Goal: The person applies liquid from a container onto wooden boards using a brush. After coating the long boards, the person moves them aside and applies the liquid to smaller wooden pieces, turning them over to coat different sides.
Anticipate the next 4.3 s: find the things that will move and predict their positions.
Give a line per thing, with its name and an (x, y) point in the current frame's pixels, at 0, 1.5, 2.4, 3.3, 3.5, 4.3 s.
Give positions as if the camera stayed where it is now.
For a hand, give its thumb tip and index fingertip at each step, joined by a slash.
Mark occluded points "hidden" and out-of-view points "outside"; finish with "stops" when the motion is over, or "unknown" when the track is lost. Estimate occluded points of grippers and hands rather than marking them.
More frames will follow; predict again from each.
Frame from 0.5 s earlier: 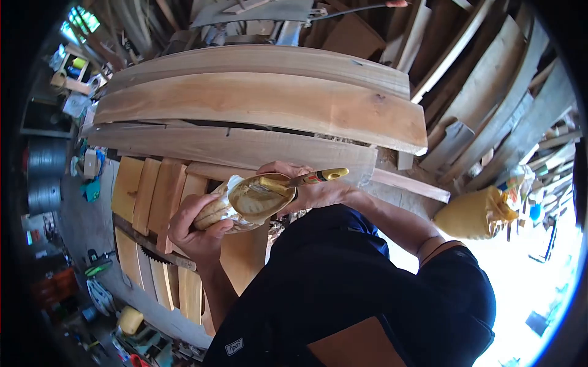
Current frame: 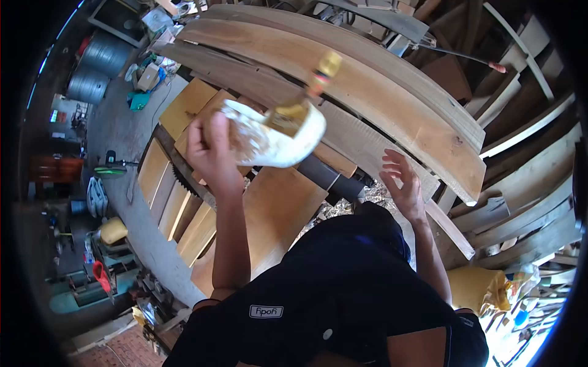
white plastic container with a brush in it: (268, 136) (147, 140) (153, 135) stops
left hand: (213, 116)/(219, 117) (124, 132)/(125, 132) (142, 118)/(141, 123) (345, 55)/(343, 39) (355, 53)/(350, 39) (357, 57)/(353, 38)
right hand: (381, 176)/(387, 152) (390, 217)/(388, 212) (386, 198)/(384, 192) (423, 67)/(420, 64) (410, 34)/(410, 31) (378, 16)/(381, 9)

